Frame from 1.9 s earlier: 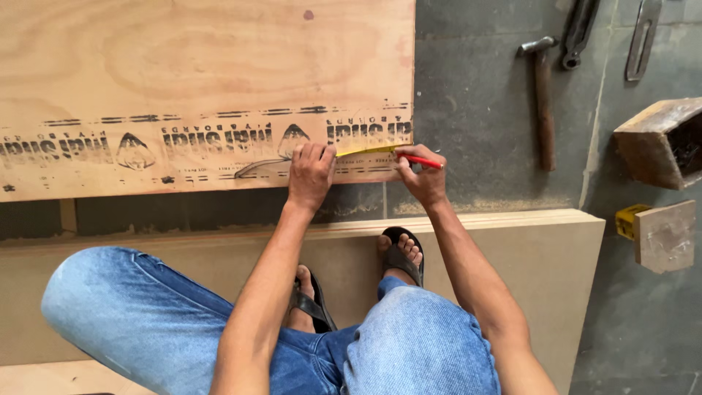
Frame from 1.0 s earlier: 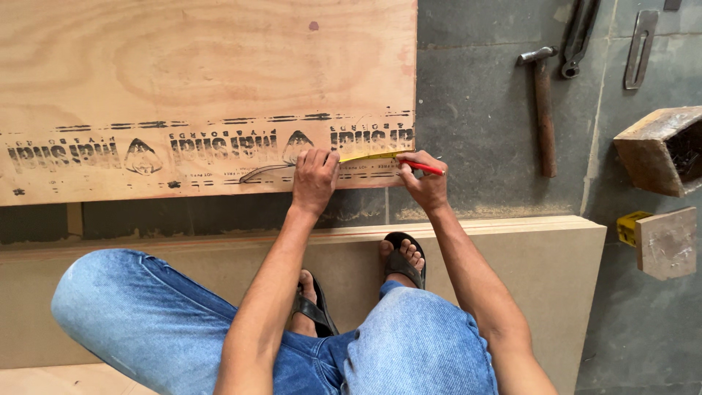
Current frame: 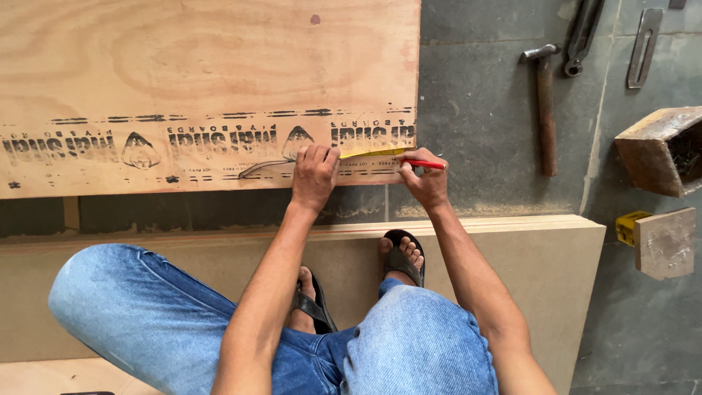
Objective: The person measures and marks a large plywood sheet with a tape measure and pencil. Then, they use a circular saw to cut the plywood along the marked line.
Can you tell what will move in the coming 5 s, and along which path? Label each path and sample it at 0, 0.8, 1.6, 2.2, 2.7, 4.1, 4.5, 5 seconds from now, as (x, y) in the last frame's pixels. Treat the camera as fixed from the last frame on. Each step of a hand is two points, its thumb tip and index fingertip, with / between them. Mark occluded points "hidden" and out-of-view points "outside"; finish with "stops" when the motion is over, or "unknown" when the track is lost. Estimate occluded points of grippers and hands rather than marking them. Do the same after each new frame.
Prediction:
yellow tape measure: (350, 155) (350, 155) (350, 155) (333, 140) (299, 141) outside outside outside
red pencil: (423, 163) (425, 164) (424, 163) (450, 165) (520, 211) outside outside outside
left hand: (338, 162)/(338, 152) (338, 163)/(338, 153) (339, 162)/(338, 152) (332, 141)/(329, 139) (280, 105)/(286, 107) outside outside outside
right hand: (405, 161)/(401, 156) (406, 160)/(401, 153) (406, 162)/(402, 157) (440, 148)/(435, 140) (510, 184)/(508, 173) outside outside outside

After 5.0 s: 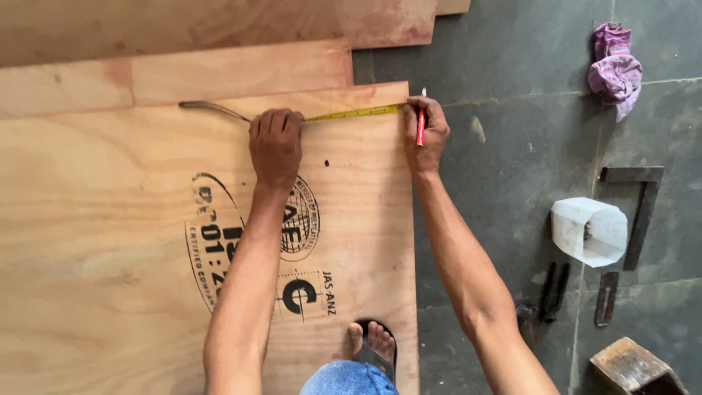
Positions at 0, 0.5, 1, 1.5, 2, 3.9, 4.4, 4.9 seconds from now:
red pencil: (421, 122) (428, 132) (421, 122) (419, 125) (418, 136) (424, 122) stops
right hand: (409, 105)/(412, 100) (422, 108)/(412, 95) (410, 107)/(410, 100) (411, 108)/(409, 104) (408, 124)/(404, 112) (402, 122)/(400, 118) stops

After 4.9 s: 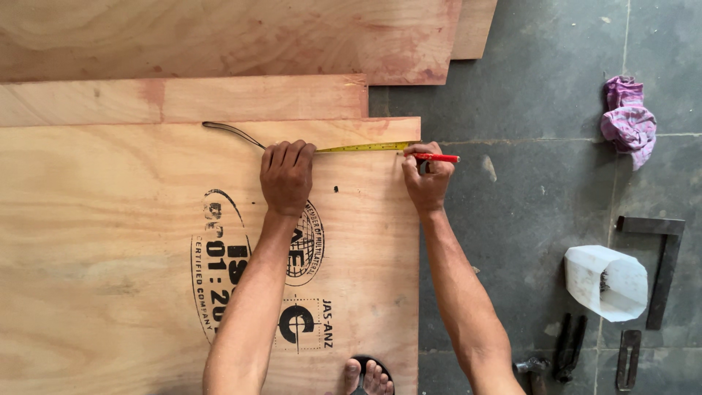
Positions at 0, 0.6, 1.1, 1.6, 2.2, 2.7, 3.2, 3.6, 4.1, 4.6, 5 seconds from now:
yellow tape measure: (327, 149) (327, 149) (327, 150) (327, 150) (324, 152) (324, 240) (412, 314) (295, 239) (151, 179) outside outside
red pencil: (433, 157) (435, 156) (434, 157) (435, 157) (451, 197) (346, 259) (448, 289) (295, 220) (149, 154) outside outside
left hand: (311, 153)/(311, 146) (311, 152)/(310, 146) (310, 153)/(310, 146) (311, 151)/(311, 146) (311, 151)/(311, 149) (304, 214)/(309, 214) (60, 268)/(70, 265) (176, 214)/(189, 213) (59, 198)/(24, 199) (50, 198)/(20, 198) (66, 195)/(37, 194)
right hand: (413, 156)/(409, 151) (413, 156)/(409, 154) (413, 158)/(408, 154) (413, 158)/(408, 155) (428, 185)/(425, 177) (313, 246)/(320, 224) (422, 292)/(414, 281) (276, 232)/(276, 229) (132, 172)/(140, 176) outside outside

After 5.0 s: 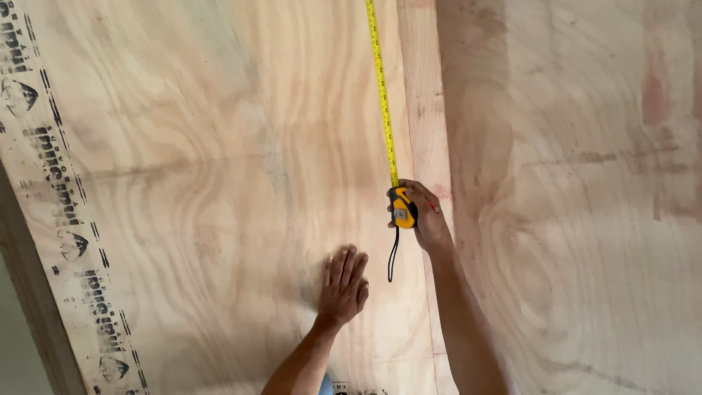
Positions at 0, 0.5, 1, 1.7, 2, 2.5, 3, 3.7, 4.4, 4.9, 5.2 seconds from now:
yellow tape measure: (403, 207) (374, 210) (372, 204) (400, 326) outside outside outside stops
red pencil: (432, 206) (403, 209) (402, 205) (414, 338) outside outside outside outside outside outside outside
left hand: (365, 282)/(363, 254) (366, 282)/(362, 255) (365, 280)/(363, 253) (368, 278)/(362, 252) (362, 281)/(364, 260) outside outside outside outside stops
right hand: (410, 189)/(396, 182) (380, 193)/(368, 187) (379, 187)/(366, 182) (403, 325)/(401, 312) outside outside outside outside outside outside outside

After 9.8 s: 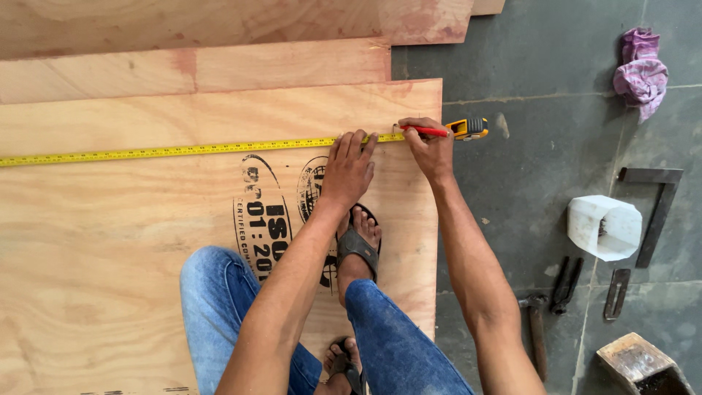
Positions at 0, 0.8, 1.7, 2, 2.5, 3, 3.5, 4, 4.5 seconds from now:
yellow tape measure: (468, 128) (455, 131) (426, 139) (349, 156) (335, 160) (404, 158) (501, 196) stops
red pencil: (427, 131) (474, 118) (449, 122) (366, 142) (354, 153) (428, 166) (522, 205) (544, 205) (544, 205)
left hand: (373, 166)/(374, 134) (373, 167)/(375, 134) (314, 161)/(280, 143) (221, 183)/(223, 172) (203, 183)/(233, 170) (253, 153)/(277, 148) (387, 144)/(395, 145) (350, 139)/(361, 138) (220, 213)/(241, 192)
right hand: (410, 129)/(404, 121) (450, 121)/(459, 104) (429, 132)/(432, 118) (350, 160)/(349, 140) (337, 159)/(340, 142) (404, 160)/(410, 147) (525, 192)/(532, 194) (507, 181)/(509, 178) (320, 134)/(303, 123)

